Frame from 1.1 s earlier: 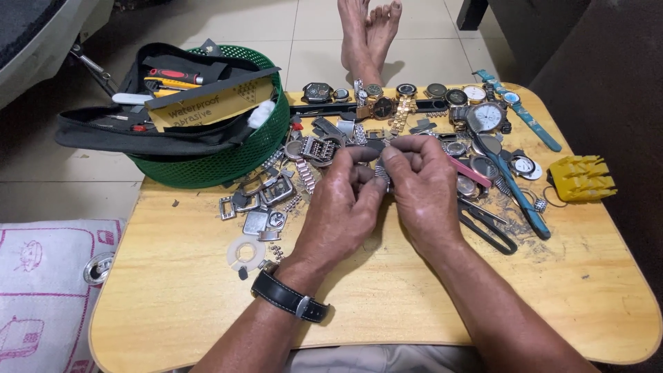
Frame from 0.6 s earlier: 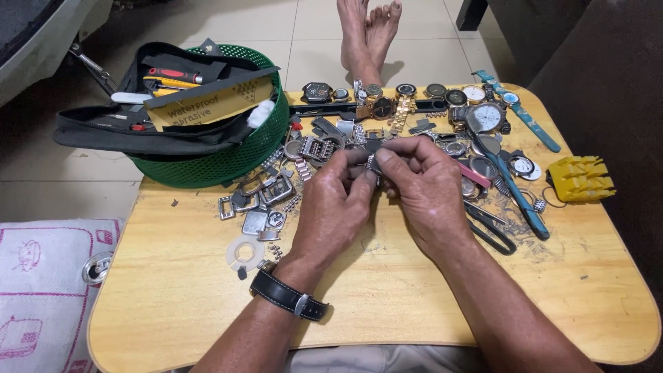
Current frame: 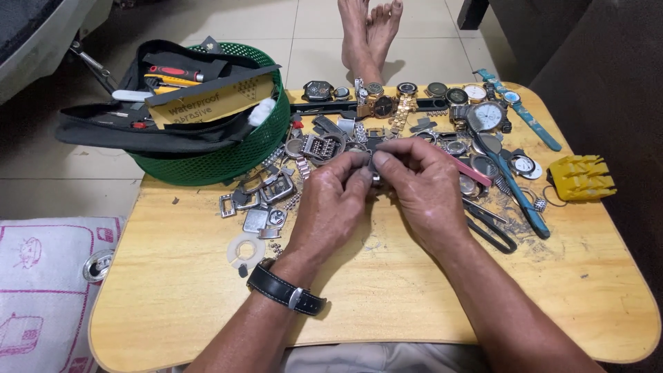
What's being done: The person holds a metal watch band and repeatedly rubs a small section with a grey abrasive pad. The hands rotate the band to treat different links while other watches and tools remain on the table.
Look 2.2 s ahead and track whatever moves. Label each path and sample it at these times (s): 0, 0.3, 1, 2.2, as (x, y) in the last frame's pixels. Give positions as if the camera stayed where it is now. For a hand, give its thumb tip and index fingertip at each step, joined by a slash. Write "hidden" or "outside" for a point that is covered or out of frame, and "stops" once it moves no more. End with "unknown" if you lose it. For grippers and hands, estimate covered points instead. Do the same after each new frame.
small grey abrasive pad: (372, 157) (373, 156) (375, 148) (372, 172)
left hand: (366, 174)/(383, 165) (365, 175)/(382, 164) (367, 179)/(365, 144) (363, 182)/(357, 136)
right hand: (374, 155)/(377, 145) (374, 158)/(381, 143) (384, 154)/(392, 137) (372, 167)/(385, 139)

